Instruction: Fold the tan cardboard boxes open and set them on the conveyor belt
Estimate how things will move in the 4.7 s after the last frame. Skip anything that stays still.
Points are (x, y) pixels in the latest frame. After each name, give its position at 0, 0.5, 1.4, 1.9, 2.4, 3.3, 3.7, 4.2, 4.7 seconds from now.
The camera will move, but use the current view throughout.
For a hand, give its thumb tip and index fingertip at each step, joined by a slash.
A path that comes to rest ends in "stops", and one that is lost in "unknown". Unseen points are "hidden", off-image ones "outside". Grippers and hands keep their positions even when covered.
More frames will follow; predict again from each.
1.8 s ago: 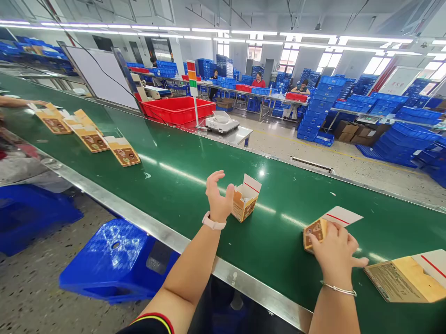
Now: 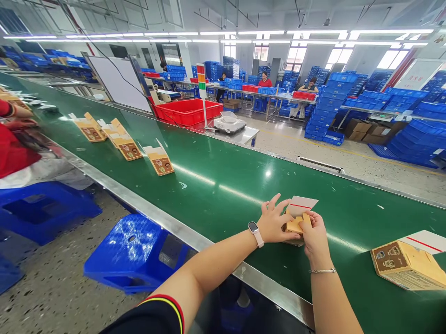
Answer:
tan cardboard box: (296, 224) (418, 284) stops
left hand: (298, 239)/(292, 221) (270, 202)/(269, 196) (289, 215)/(286, 208) (287, 219)/(284, 207) (281, 218)/(282, 217) (290, 232)/(281, 234) (285, 218)/(281, 225) (287, 214)/(277, 220) (282, 210)/(273, 219)
right hand: (300, 219)/(306, 213) (269, 232)/(265, 227) (279, 224)/(273, 222) (281, 219)/(280, 221) (282, 220)/(284, 224) (286, 219)/(285, 222) stops

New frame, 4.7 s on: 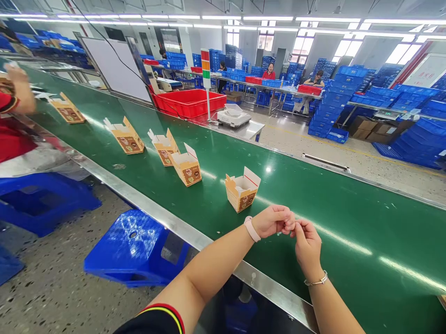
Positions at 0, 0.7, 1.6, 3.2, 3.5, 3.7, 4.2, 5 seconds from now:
tan cardboard box: (241, 193) (241, 193) (241, 193) (311, 224) (317, 225) (326, 225) outside outside
tan cardboard box: (187, 169) (187, 169) (187, 169) (187, 169) (187, 169) (187, 169) (187, 169) (296, 216)
left hand: (294, 214)/(282, 222) (291, 226)/(285, 218) (249, 187)/(240, 175) (308, 217)/(301, 206) (315, 222)/(310, 211) (323, 219)/(315, 210) (255, 188)/(252, 179) (289, 213)/(292, 215)
right hand: (296, 222)/(292, 225) (293, 222)/(291, 225) (294, 221)/(294, 220) (313, 217)/(327, 214) (318, 218)/(335, 215) (328, 221)/(348, 218) (284, 224)/(297, 217) (294, 216)/(297, 212)

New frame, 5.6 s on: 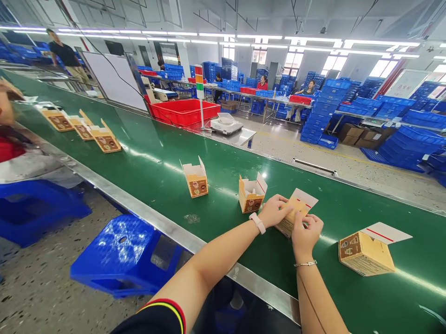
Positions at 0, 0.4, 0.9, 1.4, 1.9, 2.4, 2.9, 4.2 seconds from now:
tan cardboard box: (293, 215) (299, 222) (316, 221) (329, 224) (354, 246) stops
tan cardboard box: (252, 196) (252, 196) (252, 196) (252, 196) (293, 212) (289, 219) (296, 228) (336, 243)
tan cardboard box: (197, 181) (197, 181) (197, 181) (197, 181) (197, 181) (197, 181) (197, 181) (285, 212)
left hand: (291, 208)/(287, 212) (301, 218)/(295, 206) (314, 213)/(317, 217) (270, 181)/(270, 182) (284, 214)/(282, 197) (284, 214)/(286, 221) (294, 220)/(292, 212) (285, 206)/(278, 199)
right hand: (298, 213)/(299, 220) (308, 219)/(318, 218) (310, 218)/(306, 210) (306, 219)/(314, 218) (290, 220)/(309, 205) (289, 219)/(284, 212) (296, 217)/(305, 215) (292, 209)/(288, 214)

